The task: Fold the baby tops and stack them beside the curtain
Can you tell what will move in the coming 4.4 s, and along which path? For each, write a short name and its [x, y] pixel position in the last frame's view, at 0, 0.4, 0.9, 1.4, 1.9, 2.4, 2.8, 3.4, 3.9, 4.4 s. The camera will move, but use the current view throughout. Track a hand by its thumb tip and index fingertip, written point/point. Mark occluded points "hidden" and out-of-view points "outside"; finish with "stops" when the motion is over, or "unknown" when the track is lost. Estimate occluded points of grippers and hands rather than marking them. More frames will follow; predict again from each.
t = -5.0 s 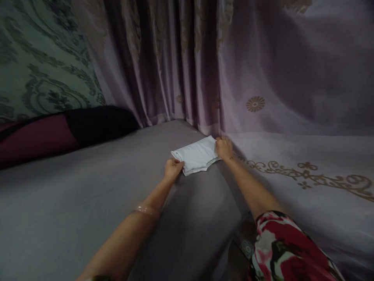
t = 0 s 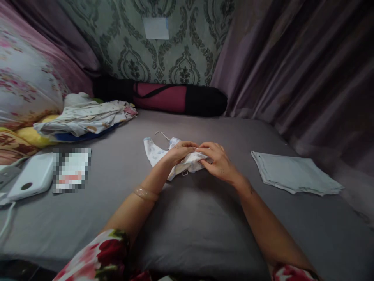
printed baby top with blue trim: [182, 160] [184, 155] [195, 147] [198, 146] [194, 145] [187, 146] [185, 129] [189, 138] [190, 155] [198, 137]
left hand: [199, 150]/[199, 148] [188, 138]/[189, 143] [184, 148]/[180, 142] [188, 147]/[186, 146] [175, 123]/[170, 126] [144, 81]/[152, 92] [160, 101]/[161, 106] [166, 108]/[166, 109] [169, 109]/[169, 111] [172, 104]/[171, 108]
right hand: [201, 160]/[194, 152] [198, 141]/[197, 142] [212, 130]/[213, 132] [215, 131]/[215, 133] [215, 132]/[214, 135] [253, 106]/[238, 110] [234, 118]/[227, 121] [233, 121]/[227, 123] [231, 125]/[226, 126] [234, 117]/[228, 119]

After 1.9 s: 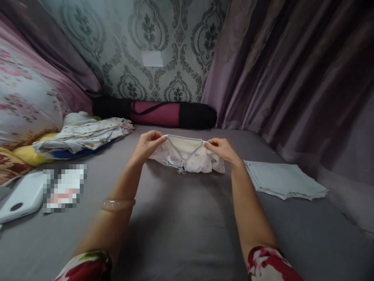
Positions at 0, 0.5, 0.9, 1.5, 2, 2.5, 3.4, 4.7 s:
printed baby top with blue trim: [186, 156] [176, 156] [175, 142] [179, 149] [181, 164] [187, 149] [180, 146] [181, 139]
left hand: [168, 138]/[164, 140] [142, 108]/[147, 114] [154, 121]/[155, 124] [160, 126]/[160, 126] [162, 126]/[163, 128] [165, 122]/[164, 125] [161, 109]/[159, 112] [154, 98]/[157, 99]
right hand: [205, 144]/[205, 146] [225, 124]/[218, 126] [214, 133]/[211, 134] [215, 134]/[212, 136] [215, 138]/[212, 138] [217, 132]/[214, 133] [207, 117]/[207, 119] [217, 104]/[214, 109]

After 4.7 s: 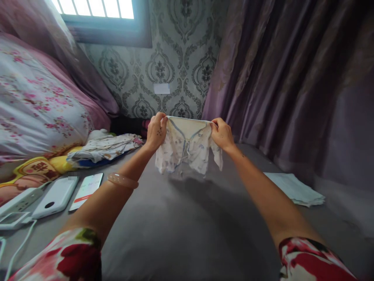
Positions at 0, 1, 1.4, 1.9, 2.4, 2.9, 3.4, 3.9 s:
printed baby top with blue trim: [185, 147] [181, 224] [182, 210] [183, 192] [183, 179] [183, 181] [183, 177] [183, 176]
left hand: [166, 118]/[167, 118] [153, 162]/[149, 164] [167, 173]/[164, 177] [170, 162]/[169, 165] [172, 155]/[170, 157] [175, 155]/[172, 157] [178, 159]/[176, 161] [190, 183]/[184, 184]
right hand: [211, 122]/[210, 125] [216, 160]/[215, 162] [200, 174]/[200, 176] [198, 166]/[200, 167] [198, 158]/[198, 159] [193, 157]/[194, 158] [215, 161]/[217, 164] [218, 174]/[218, 172]

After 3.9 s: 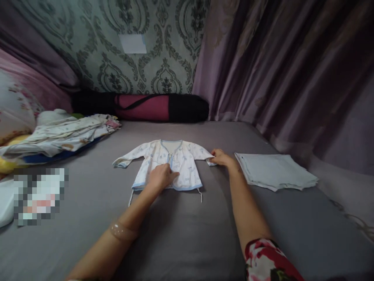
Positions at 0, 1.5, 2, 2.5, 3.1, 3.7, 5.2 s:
left hand: [177, 173]/[170, 174] [124, 159]/[117, 159] [110, 151]/[115, 149] [112, 149]/[110, 153] [115, 145]/[114, 144] [118, 147]/[116, 147] [161, 169]/[165, 169]
right hand: [210, 160]/[211, 157] [187, 144]/[185, 142] [152, 151]/[153, 143] [160, 142]/[163, 142] [164, 142]/[163, 139] [164, 146]/[161, 141] [173, 162]/[169, 159]

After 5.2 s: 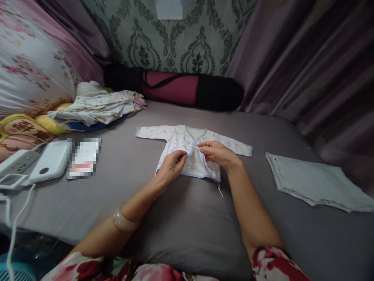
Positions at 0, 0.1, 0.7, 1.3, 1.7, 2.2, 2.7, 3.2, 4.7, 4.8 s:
left hand: [186, 157]/[189, 157] [190, 157]/[193, 157] [195, 182]/[195, 187] [167, 157]/[164, 164] [165, 160]/[162, 167] [164, 161]/[159, 168] [162, 164]/[158, 169] [161, 156]/[159, 157] [178, 136]/[182, 131] [184, 138]/[187, 132]
right hand: [199, 152]/[195, 147] [199, 150]/[195, 145] [191, 156]/[187, 150] [193, 136]/[192, 136] [192, 141]/[191, 140] [191, 138]/[191, 137] [197, 135]/[193, 134] [173, 134]/[177, 128] [215, 143]/[211, 139] [223, 151]/[218, 149]

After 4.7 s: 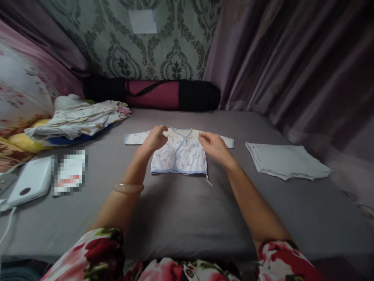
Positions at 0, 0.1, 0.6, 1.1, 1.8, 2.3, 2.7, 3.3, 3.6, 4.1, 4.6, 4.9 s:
left hand: [166, 137]/[168, 132] [171, 138]/[174, 133] [186, 142]/[183, 145] [180, 139]/[178, 140] [181, 153]/[182, 150] [179, 160]/[181, 151] [176, 163]/[181, 153] [191, 167]/[187, 154] [187, 161]/[186, 151] [188, 163]/[184, 149] [188, 164]/[182, 150] [186, 168]/[179, 150]
right hand: [199, 139]/[196, 136] [207, 145]/[203, 143] [205, 173]/[203, 170] [207, 171]/[202, 173] [206, 168]/[207, 167] [211, 171]/[208, 165] [211, 173]/[209, 171] [188, 153]/[192, 143] [190, 134]/[188, 136] [189, 137]/[187, 136] [189, 134]/[188, 132] [184, 144]/[186, 137]

